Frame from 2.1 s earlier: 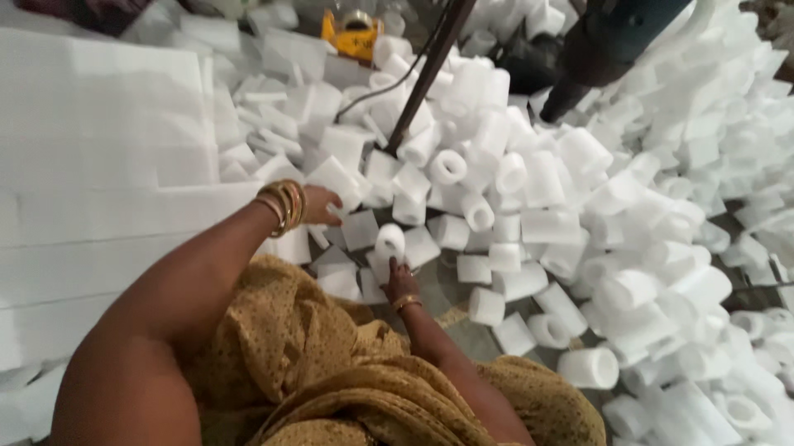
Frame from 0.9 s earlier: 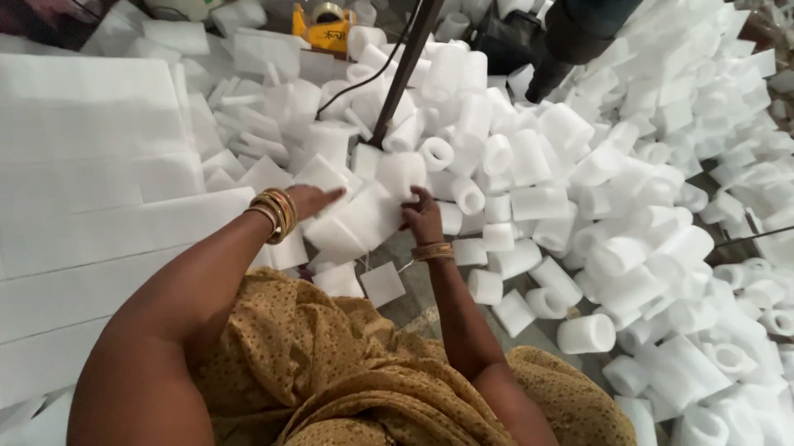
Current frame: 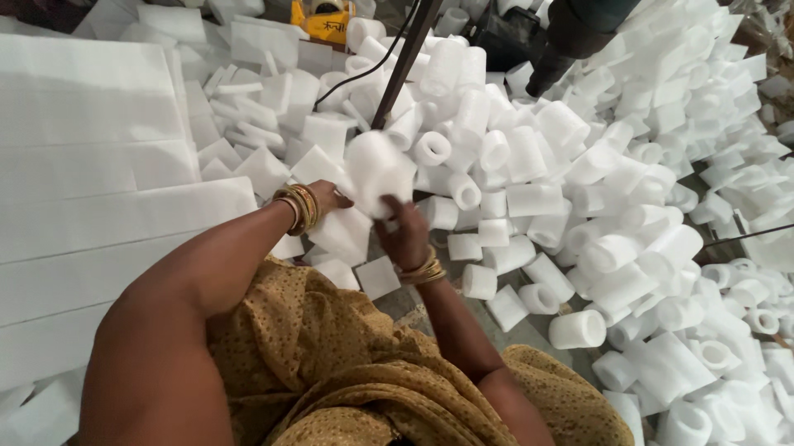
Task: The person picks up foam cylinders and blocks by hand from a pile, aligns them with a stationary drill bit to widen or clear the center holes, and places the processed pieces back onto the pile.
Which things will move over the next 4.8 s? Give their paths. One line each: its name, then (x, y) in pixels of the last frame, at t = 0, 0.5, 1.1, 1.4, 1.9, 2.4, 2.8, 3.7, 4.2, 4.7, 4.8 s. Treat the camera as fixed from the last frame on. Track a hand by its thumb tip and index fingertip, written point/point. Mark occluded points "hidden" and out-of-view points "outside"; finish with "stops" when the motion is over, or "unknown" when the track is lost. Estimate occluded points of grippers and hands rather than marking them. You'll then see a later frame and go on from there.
white foam tube: (376, 171) (406, 158) (411, 162) (405, 179) (415, 208) (426, 205) (459, 204) (470, 167) (487, 135) stops
flat white foam square: (344, 232) (371, 216) (378, 226) (372, 205) (382, 212) (396, 219) (414, 219) (434, 181) (448, 151) stops
left hand: (353, 207)/(344, 197) (366, 160)/(389, 193) (375, 203)/(384, 201) (368, 163)/(383, 173) (389, 167)/(406, 184) (404, 169)/(422, 182) (422, 167)/(443, 185) (421, 123)/(450, 145) (425, 100)/(461, 125) (417, 99)/(459, 126) (418, 99)/(458, 125)
right hand: (377, 215)/(387, 193) (401, 210)/(414, 178) (403, 196)/(420, 185) (397, 216)/(415, 201) (402, 243)/(433, 192) (405, 244)/(461, 176) (455, 215)/(511, 194) (453, 181)/(491, 148) (475, 146)/(511, 107) stops

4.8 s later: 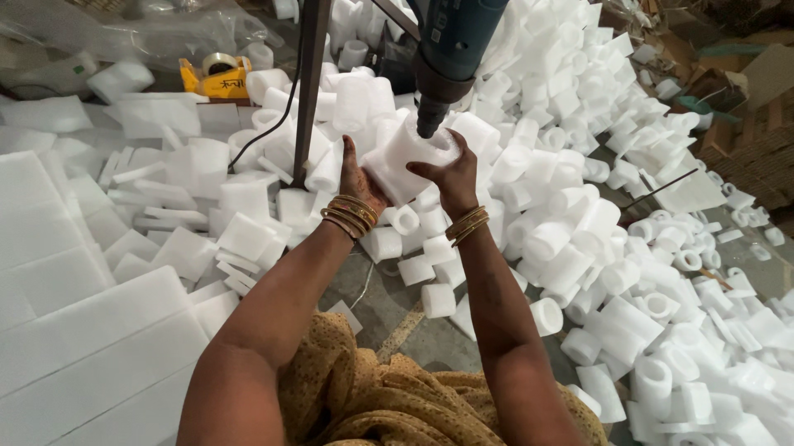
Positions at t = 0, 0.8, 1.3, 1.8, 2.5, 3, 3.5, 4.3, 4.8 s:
white foam tube: (418, 157) (393, 228) (376, 254) (378, 252) (369, 261) (368, 269) (367, 273) hidden hidden
flat white foam square: (385, 175) (363, 217) (344, 247) (347, 246) (341, 250) (342, 253) (340, 275) hidden hidden
left hand: (341, 136)/(387, 148) (358, 200)/(373, 171) (343, 212)/(361, 190) (337, 203)/(350, 182) (344, 206)/(366, 195) (355, 209)/(375, 201) (345, 212)/(334, 209) (315, 293)/(305, 284) (296, 299)/(293, 273)
right hand: (410, 168)/(435, 128) (381, 263)/(411, 198) (364, 278)/(393, 226) (378, 254)/(388, 224) (357, 289)/(384, 243) (354, 301)/(376, 258) (386, 260)/(377, 243) (437, 286)/(437, 267) (434, 303)/(425, 281)

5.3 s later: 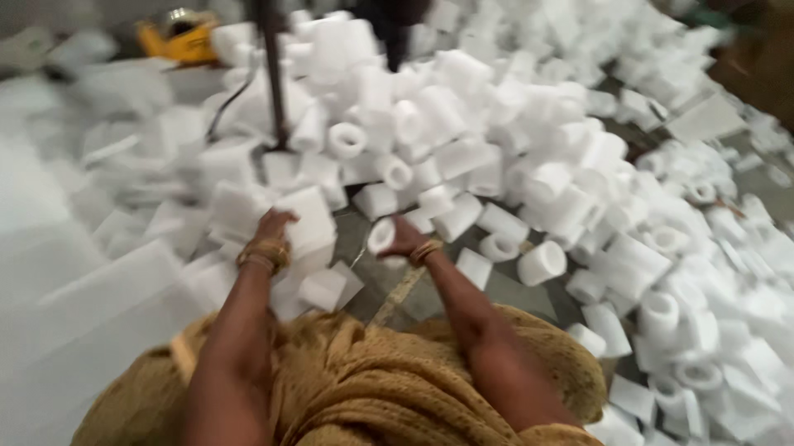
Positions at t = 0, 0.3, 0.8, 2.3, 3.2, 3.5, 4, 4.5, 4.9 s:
white foam tube: (386, 237) (353, 201) (329, 238) (351, 189) (366, 166) (367, 137) (371, 109) (370, 112) (368, 155)
flat white foam square: (305, 216) (307, 192) (302, 194) (329, 197) (335, 176) (341, 155) (343, 136) (341, 136) (334, 168)
left hand: (297, 214)/(287, 208) (298, 197)/(293, 183) (303, 205)/(298, 179) (318, 178)/(331, 166) (322, 158)/(334, 164) (316, 133)/(339, 139) (297, 101)/(346, 112) (297, 100)/(344, 113) (304, 125)/(339, 135)
right hand: (375, 262)/(383, 220) (355, 219)/(361, 172) (336, 245)/(326, 202) (337, 220)/(372, 152) (352, 182)/(381, 138) (355, 153)/(378, 106) (359, 124)/(387, 68) (360, 125)/(389, 74) (355, 182)/(389, 121)

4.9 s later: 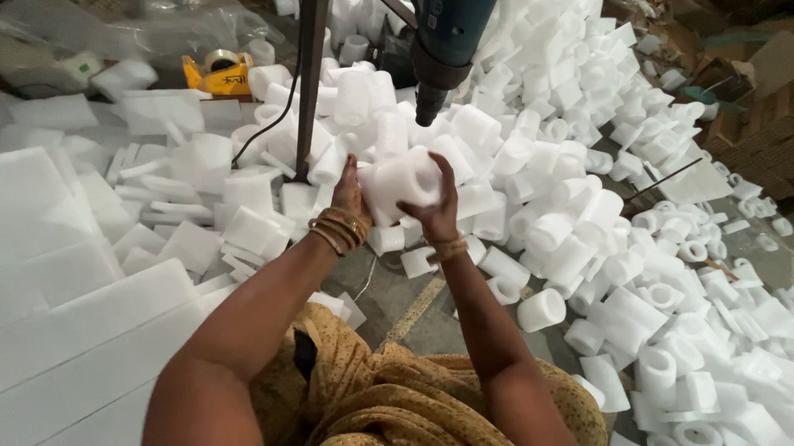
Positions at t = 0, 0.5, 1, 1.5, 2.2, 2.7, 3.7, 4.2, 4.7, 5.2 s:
white foam tube: (407, 182) (405, 232) (397, 252) (395, 253) (383, 246) (379, 243) hidden hidden hidden hidden
flat white foam square: (371, 192) (376, 216) (361, 252) (361, 252) (353, 238) (349, 238) hidden hidden hidden hidden
left hand: (351, 152)/(377, 163) (375, 208)/(387, 179) (376, 220)/(384, 181) (375, 212)/(392, 186) (365, 211)/(376, 181) (365, 218)/(379, 188) (290, 314)/(297, 313) (325, 378)/(326, 372) (356, 385)/(357, 381) (329, 358)/(329, 358)
right hand: (393, 205)/(428, 154) (390, 260)/(424, 206) (404, 253)/(414, 221) (406, 251)/(404, 223) (397, 255)/(400, 204) (392, 242)/(387, 216) (515, 363)/(503, 350) (471, 407)/(470, 394) (403, 330)/(411, 318) (403, 296)/(412, 288)

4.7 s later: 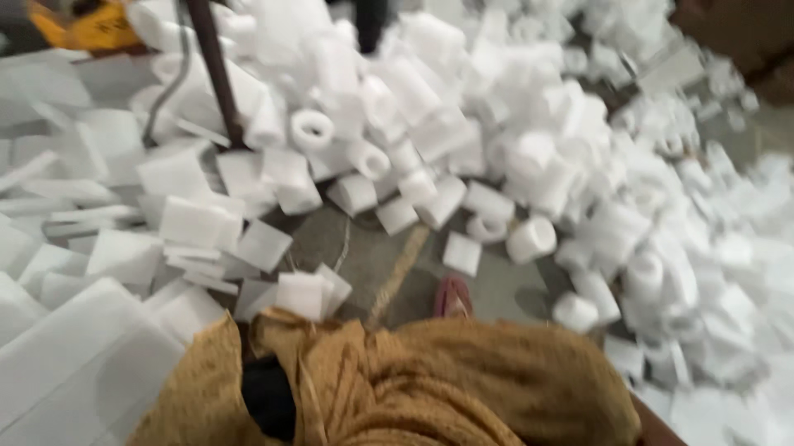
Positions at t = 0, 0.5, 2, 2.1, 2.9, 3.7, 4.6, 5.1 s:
white foam tube: hidden hidden hidden hidden hidden hidden (297, 234) (326, 211)
flat white foam square: hidden hidden hidden hidden hidden (301, 243) (269, 240) (291, 240)
left hand: (352, 373)/(353, 364) (318, 350)/(319, 345) (297, 440)/(299, 415) (302, 434)/(298, 427) (153, 429)/(122, 397) (285, 235)/(275, 212) (236, 220)/(265, 200) (261, 213)/(284, 191)
right hand: (393, 298)/(399, 284) (387, 263)/(396, 252) (478, 308)/(484, 305) (477, 303)/(484, 300) (418, 220)/(422, 200) (326, 208)/(314, 193) (297, 291)/(288, 251) (322, 265)/(328, 157)

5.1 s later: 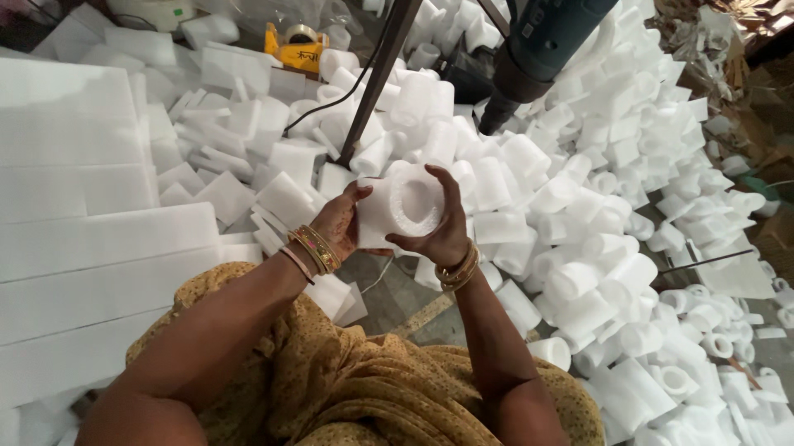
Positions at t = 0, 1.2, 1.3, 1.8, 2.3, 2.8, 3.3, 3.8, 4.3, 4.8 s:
white foam tube: (412, 202) (468, 175) (469, 172) (469, 167) (464, 171) (442, 216) (436, 238) (427, 244) (420, 243) (415, 245)
flat white foam square: (375, 216) (431, 186) (431, 184) (430, 182) (428, 185) (407, 209) (406, 214) (400, 228) (384, 238) (381, 232)
left hand: (369, 185)/(385, 183) (405, 148)/(444, 162) (404, 146)/(444, 161) (398, 143)/(436, 158) (399, 147)/(436, 161) (386, 171)/(414, 169) (390, 206)/(414, 175) (390, 223)/(405, 183) (374, 198)/(390, 170) (363, 191)/(388, 164)
right hand: (389, 240)/(431, 166) (454, 191)/(482, 145) (457, 188)/(484, 144) (457, 183)/(486, 141) (452, 188)/(482, 147) (429, 255)/(473, 189) (422, 273)/(462, 212) (417, 276)/(444, 222) (425, 248)/(439, 214) (428, 229)/(426, 220)

